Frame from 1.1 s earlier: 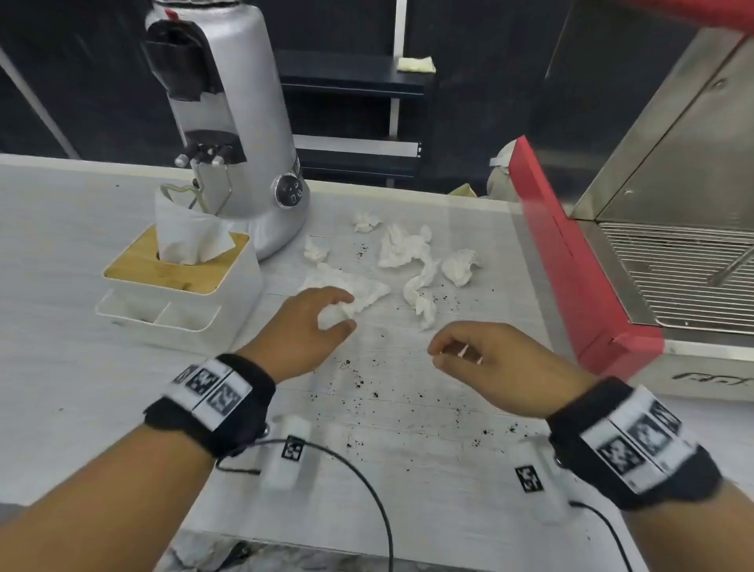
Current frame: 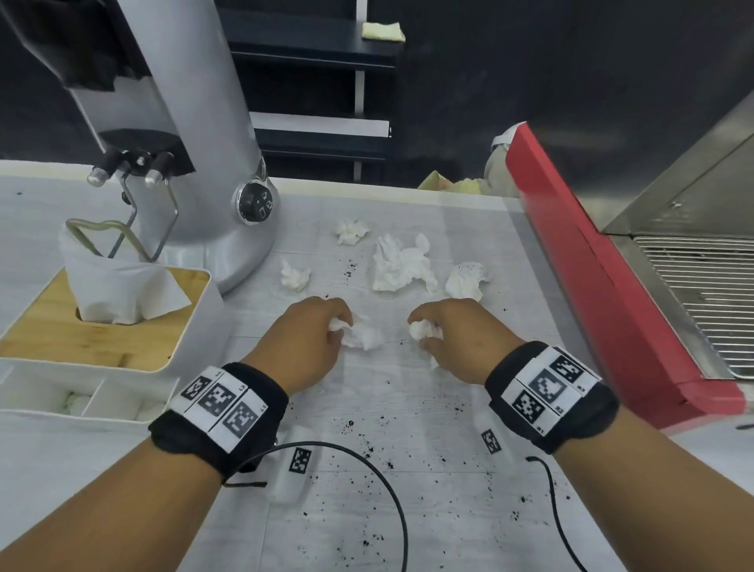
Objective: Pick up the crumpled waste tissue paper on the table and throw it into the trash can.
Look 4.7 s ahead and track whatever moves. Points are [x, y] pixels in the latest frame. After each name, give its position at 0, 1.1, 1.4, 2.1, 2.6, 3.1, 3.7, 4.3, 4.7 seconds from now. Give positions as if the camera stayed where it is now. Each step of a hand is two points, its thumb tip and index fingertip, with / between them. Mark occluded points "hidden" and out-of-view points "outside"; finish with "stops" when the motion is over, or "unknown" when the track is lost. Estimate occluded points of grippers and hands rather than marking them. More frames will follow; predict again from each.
small crumpled white tissue: [295, 277] [308, 276] [305, 269] [317, 243] hidden hidden hidden hidden hidden
large crumpled white tissue: [402, 264] [402, 264] [402, 264] [401, 262] [427, 262] [456, 262] [594, 414] outside outside
small crumpled white tissue: [351, 232] [351, 232] [351, 232] [351, 232] [355, 228] [359, 222] [497, 348] outside outside
left hand: [339, 327]/[352, 324] [303, 289]/[294, 297] [335, 270]/[298, 296] [324, 239]/[323, 258] [372, 231]/[358, 206] [368, 220]/[357, 234] [501, 354]/[526, 347] outside outside
right hand: [430, 336]/[414, 329] [462, 280]/[463, 251] [464, 291]/[464, 267] [409, 265]/[415, 238] [416, 265]/[441, 271] [425, 247]/[443, 274] [593, 431]/[618, 418] outside outside

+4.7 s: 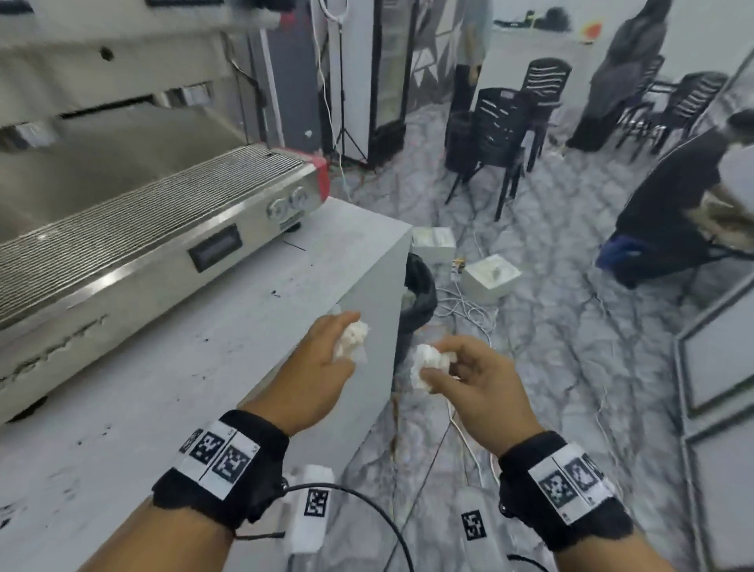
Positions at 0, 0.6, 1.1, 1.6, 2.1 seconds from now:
large crumpled white tissue: [429, 366] [479, 247] [471, 193] [444, 196] [435, 257]
small crumpled white tissue: [351, 341] [432, 220] [436, 170] [420, 190] [414, 256]
left hand: [349, 354]/[365, 312] [428, 221]/[439, 204] [434, 172]/[444, 166] [419, 190]/[419, 182] [419, 254]/[411, 251]
right hand: [426, 374]/[431, 356] [475, 246]/[481, 236] [468, 189]/[473, 181] [445, 186]/[442, 187] [434, 252]/[433, 248]

